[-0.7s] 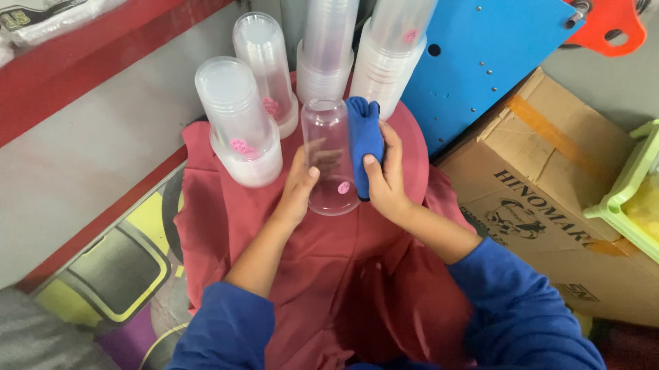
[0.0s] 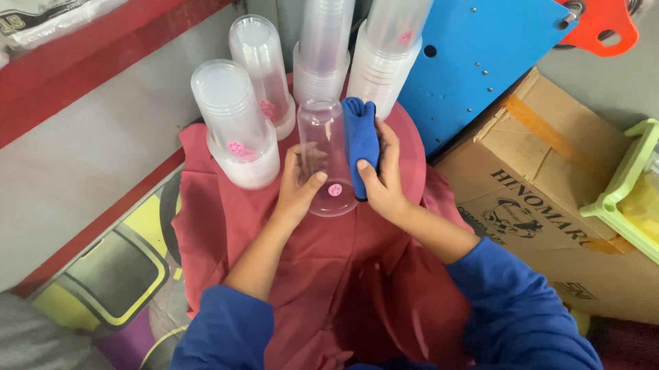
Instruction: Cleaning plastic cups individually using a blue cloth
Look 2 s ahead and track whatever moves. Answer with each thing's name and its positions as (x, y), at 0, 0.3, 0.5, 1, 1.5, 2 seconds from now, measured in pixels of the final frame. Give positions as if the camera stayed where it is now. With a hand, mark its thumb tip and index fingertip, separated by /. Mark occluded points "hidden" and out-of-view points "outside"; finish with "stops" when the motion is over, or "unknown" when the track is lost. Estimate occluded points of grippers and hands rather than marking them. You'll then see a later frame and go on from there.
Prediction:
left hand: (325, 173)/(312, 144) (322, 180)/(316, 139) (332, 185)/(318, 146) (327, 183)/(326, 145) (328, 172)/(317, 141) (333, 182)/(314, 141)

